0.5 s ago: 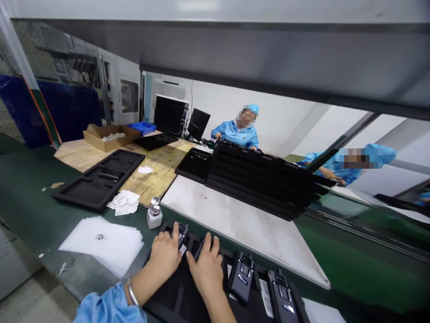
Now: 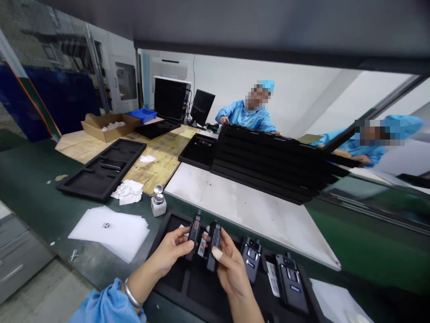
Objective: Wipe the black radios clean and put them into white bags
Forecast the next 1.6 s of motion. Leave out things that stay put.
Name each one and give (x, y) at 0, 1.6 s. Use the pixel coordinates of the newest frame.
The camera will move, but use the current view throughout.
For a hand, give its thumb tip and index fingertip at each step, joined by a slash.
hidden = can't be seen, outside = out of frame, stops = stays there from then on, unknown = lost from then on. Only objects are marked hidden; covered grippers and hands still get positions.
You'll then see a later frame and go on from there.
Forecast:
black radio: (194, 236) (205, 252)
black radio: (214, 247) (232, 258)
left hand: (195, 242)/(196, 229) (198, 250)/(199, 239)
right hand: (214, 245)/(217, 224) (242, 245)/(227, 239)

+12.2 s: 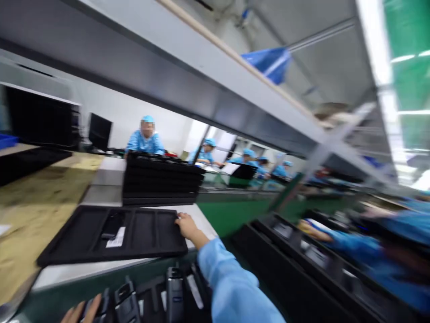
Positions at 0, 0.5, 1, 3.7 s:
narrow black foam tray: (118, 233) (139, 231) (142, 234) (166, 231)
right hand: (174, 226)/(175, 221) (188, 227)/(191, 224) (193, 230)/(195, 227) (198, 197)/(198, 197)

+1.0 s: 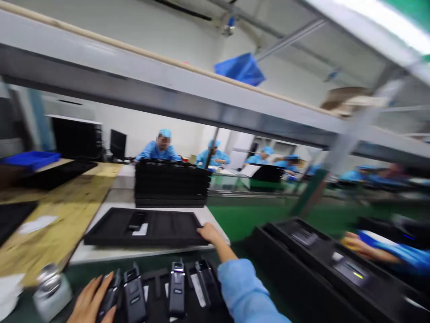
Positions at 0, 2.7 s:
narrow black foam tray: (148, 228) (169, 226)
right hand: (196, 227)/(199, 225) (206, 198)/(207, 198)

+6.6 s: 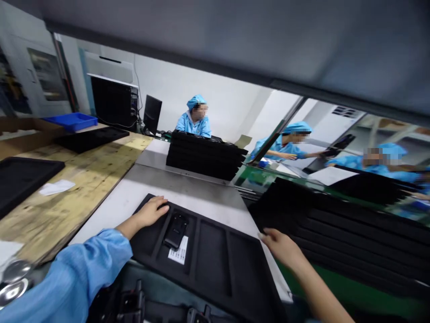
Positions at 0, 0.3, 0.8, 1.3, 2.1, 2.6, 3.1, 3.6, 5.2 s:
black radio: hidden outside outside outside outside outside outside (83, 305) outside
narrow black foam tray: (202, 256) (198, 254) (186, 246) (181, 252) stops
wide black foam tray: (161, 310) (161, 310) (161, 310) outside outside stops
left hand: (166, 205)/(167, 199) (157, 214)/(158, 208) outside outside outside outside outside/(74, 305) outside/(73, 293) outside
right hand: (260, 233)/(262, 232) (265, 292)/(271, 286) (259, 294)/(266, 284) outside outside outside unknown

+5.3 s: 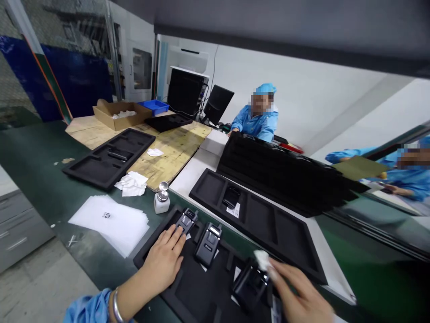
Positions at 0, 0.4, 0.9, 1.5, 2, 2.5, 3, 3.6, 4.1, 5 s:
small white wiping cloth: hidden (191, 215) (186, 205) (172, 222) (220, 227) (223, 239) (276, 272) (289, 277) (270, 281) outside
left hand: (177, 255)/(186, 238) (179, 252)/(185, 237) (180, 250)/(185, 236) (176, 259)/(182, 244) (194, 273)/(198, 253) (207, 288)/(212, 265) (206, 286)/(218, 270) outside/(261, 311) outside/(256, 313) outside

